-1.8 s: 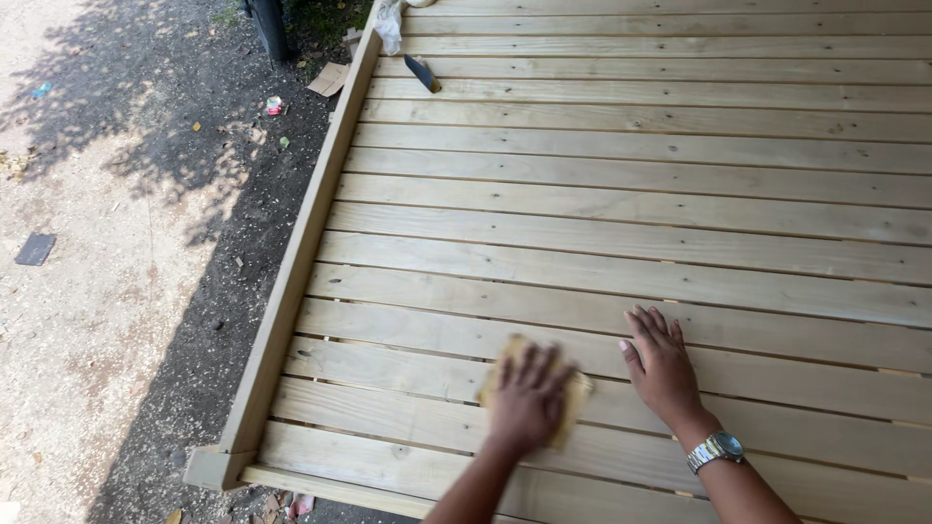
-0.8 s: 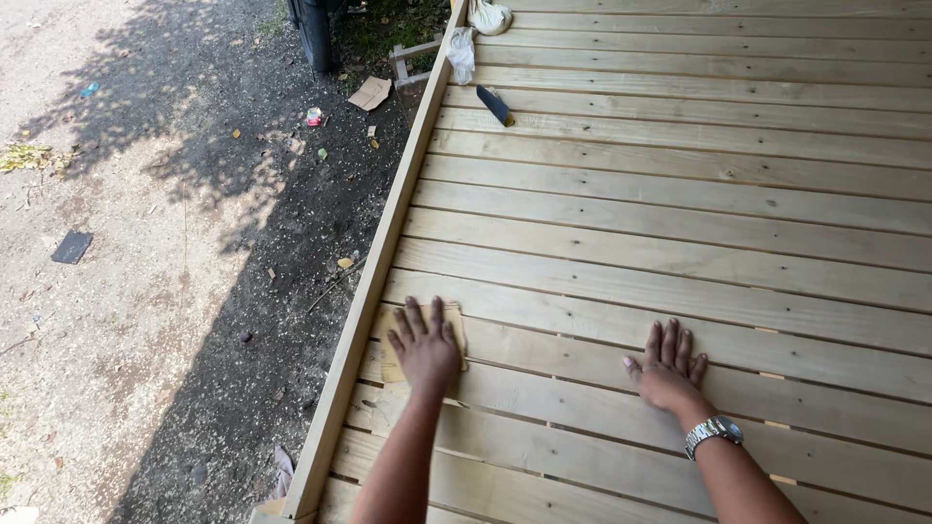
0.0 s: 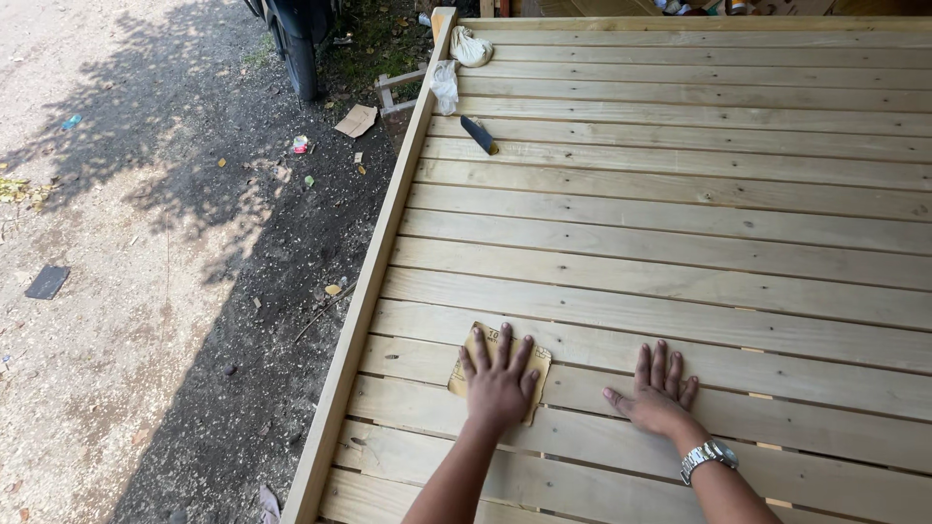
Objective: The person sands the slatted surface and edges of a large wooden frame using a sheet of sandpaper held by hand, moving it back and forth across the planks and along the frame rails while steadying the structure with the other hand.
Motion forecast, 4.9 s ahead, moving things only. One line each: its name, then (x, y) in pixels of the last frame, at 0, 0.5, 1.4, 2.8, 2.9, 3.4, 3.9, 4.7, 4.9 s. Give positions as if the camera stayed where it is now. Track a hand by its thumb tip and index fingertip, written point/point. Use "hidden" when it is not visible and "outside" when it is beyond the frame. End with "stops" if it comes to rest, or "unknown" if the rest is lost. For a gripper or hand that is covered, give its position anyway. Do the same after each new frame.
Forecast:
yellow-tan sandpaper sheet: (499, 373) (476, 357) (669, 416) (823, 417) (708, 391) outside (463, 356) (421, 305) (498, 303)
left hand: (539, 360)/(528, 324) (502, 328)/(485, 296) (703, 402)/(706, 360) (868, 412)/(845, 358) (756, 379)/(704, 323) outside (508, 333)/(455, 295) (457, 280)/(426, 252) (545, 302)/(536, 263)
right hand: (593, 385)/(643, 329) (596, 376)/(643, 328) (857, 383)/(849, 351) outside outside outside (733, 377)/(720, 368) (599, 299)/(616, 263) (599, 301)/(617, 266)

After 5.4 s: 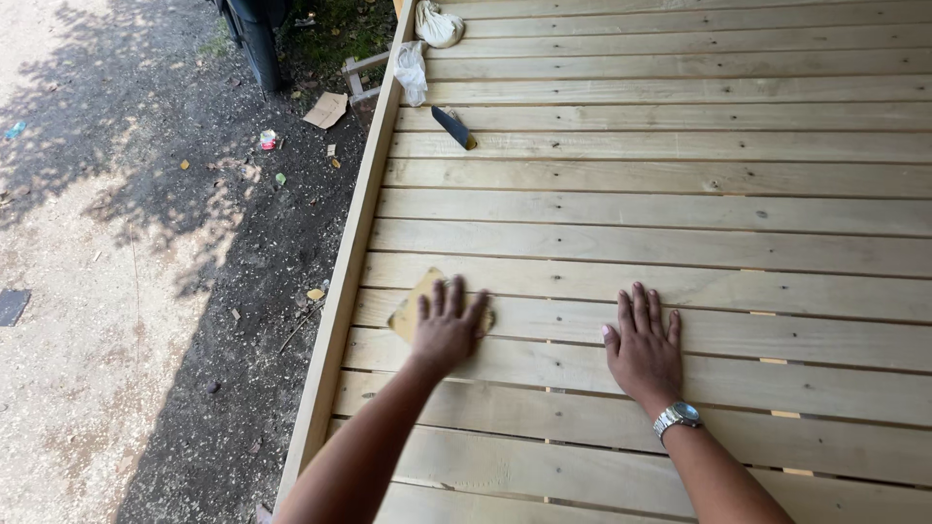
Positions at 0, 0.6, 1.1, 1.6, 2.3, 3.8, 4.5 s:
yellow-tan sandpaper sheet: (435, 313) (421, 310) (392, 308) (521, 325) (545, 335) (865, 356) (515, 337)
left hand: (491, 319)/(492, 273) (474, 326)/(472, 275) (435, 313)/(415, 273) (572, 345)/(549, 296) (579, 346)/(558, 293) outside/(906, 310) (552, 310)/(527, 283)
right hand: (600, 320)/(622, 279) (602, 322)/(624, 280) (600, 322)/(620, 280) (599, 321)/(620, 280) (602, 321)/(618, 279) (918, 390)/(902, 369) (787, 386)/(774, 369)

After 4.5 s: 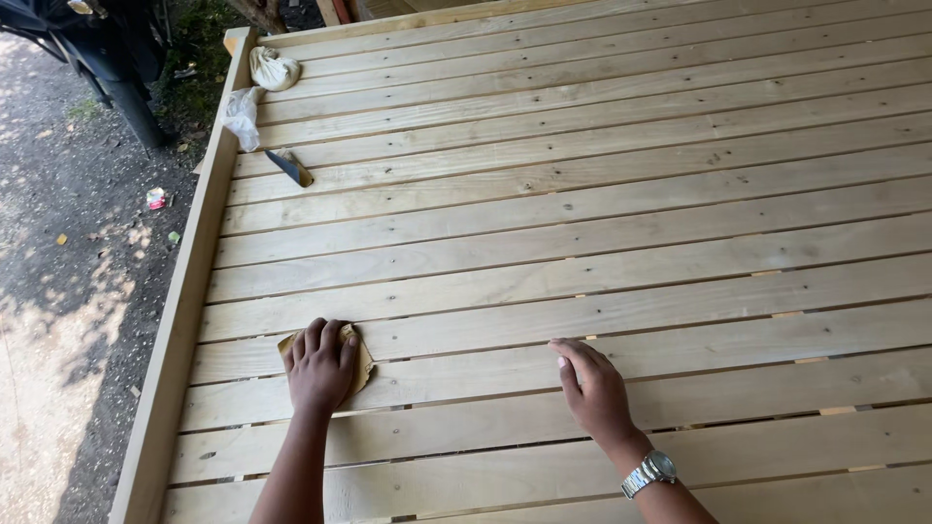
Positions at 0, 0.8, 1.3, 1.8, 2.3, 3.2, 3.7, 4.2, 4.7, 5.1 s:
yellow-tan sandpaper sheet: (326, 361) (488, 367) (599, 342) (252, 386) (392, 310) (243, 305) (268, 297) (420, 271) (354, 268) (240, 261)
left hand: (359, 328)/(337, 306) (521, 344)/(527, 336) (658, 339)/(660, 325) (292, 343)/(286, 317) (427, 303)/(436, 276) (270, 268)/(257, 247) (301, 269)/(296, 244) (452, 260)/(457, 232) (387, 248)/(385, 222) (270, 228)/(263, 210)
right hand: (563, 358)/(554, 344) (640, 361)/(635, 345) (649, 376)/(644, 357) (471, 326)/(485, 285) (458, 328)/(470, 285) (457, 328)/(469, 284) (461, 330)/(472, 286) (464, 330)/(475, 287) (460, 330)/(471, 284) (457, 324)/(467, 277)

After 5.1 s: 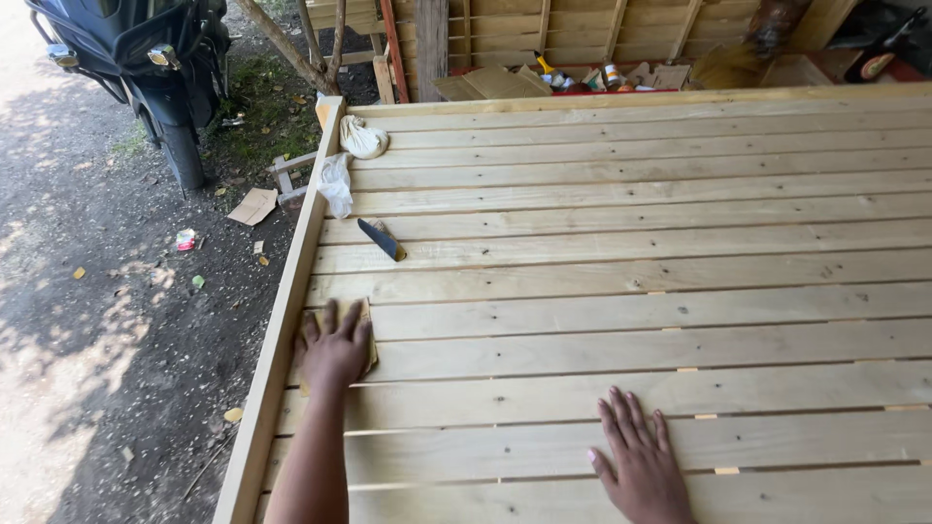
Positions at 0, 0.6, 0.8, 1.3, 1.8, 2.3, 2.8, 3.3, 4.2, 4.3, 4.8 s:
yellow-tan sandpaper sheet: (336, 344) (366, 347) (406, 349) (433, 376) (711, 327) (526, 344) (756, 350) (623, 375) (733, 401) (737, 406) (345, 453)
left hand: (377, 311)/(365, 287) (402, 318)/(390, 291) (444, 317)/(428, 287) (474, 345)/(453, 312) (766, 315)/(748, 282) (570, 319)/(546, 288) (820, 354)/(811, 321) (670, 376)/(660, 344) (787, 427)/(792, 394) (797, 426)/(812, 390) (381, 419)/(371, 382)
right hand: (588, 445)/(603, 390) (589, 447)/(604, 392) (591, 447)/(608, 395) (637, 444)/(656, 391) (672, 446)/(695, 398) (673, 446)/(706, 398) (687, 448)/(708, 404) (698, 439)/(722, 396) (724, 431)/(741, 387) (727, 432)/(744, 387) (604, 456)/(626, 409)

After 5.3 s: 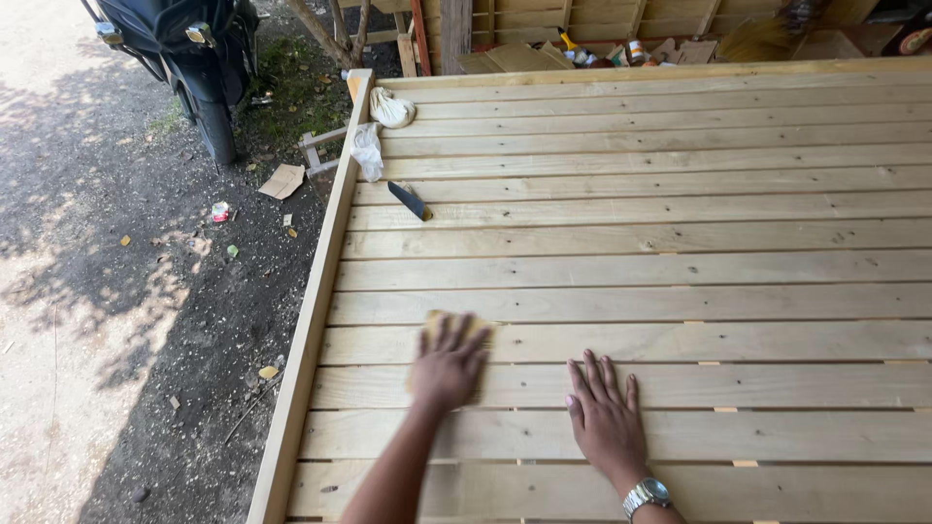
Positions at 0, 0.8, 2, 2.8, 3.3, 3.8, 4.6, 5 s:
yellow-tan sandpaper sheet: (451, 354) (375, 318) (422, 418) (770, 401) (556, 459) (721, 483) outside outside
left hand: (486, 348)/(487, 318) (411, 294)/(401, 267) (448, 407)/(439, 368) (859, 423)/(825, 361) (598, 477)/(603, 443) outside/(796, 497) outside/(418, 495) outside
right hand: (566, 390)/(570, 349) (568, 393)/(574, 353) (566, 391)/(590, 343) (807, 474)/(847, 426) (779, 490)/(809, 448) outside/(822, 508) outside outside

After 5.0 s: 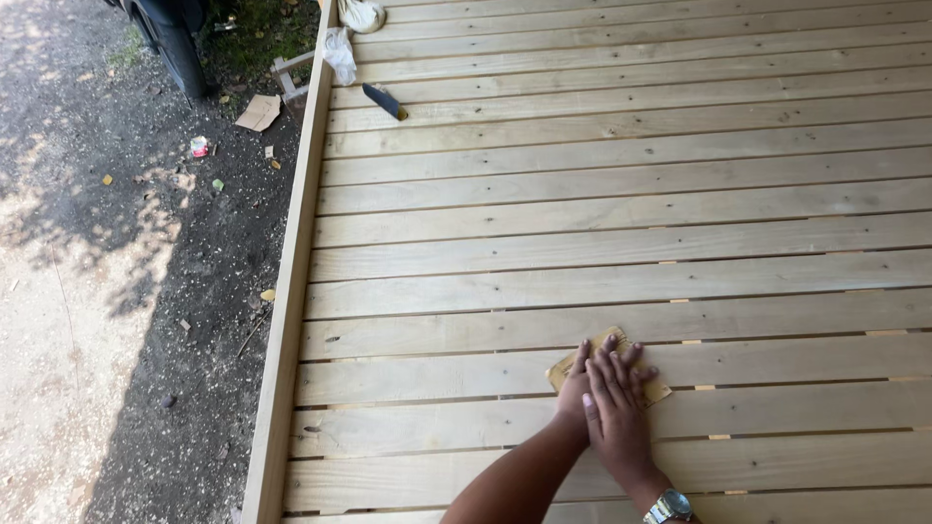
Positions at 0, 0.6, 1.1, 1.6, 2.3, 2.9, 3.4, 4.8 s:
yellow-tan sandpaper sheet: (606, 374) (402, 405) (388, 451) (633, 453) (525, 507) (509, 515) (393, 510) (418, 384)
left hand: (637, 402)/(657, 347) (440, 403)/(429, 365) (434, 444)/(415, 402) (704, 481)/(688, 425) outside/(296, 510) (283, 514)/(240, 479) (256, 507)/(235, 474) (281, 460)/(257, 449)
right hand: (586, 392)/(593, 353) (536, 420)/(538, 380) (616, 426)/(614, 385) (683, 484)/(678, 431) outside/(495, 509) outside outside/(355, 518) (395, 417)/(384, 360)

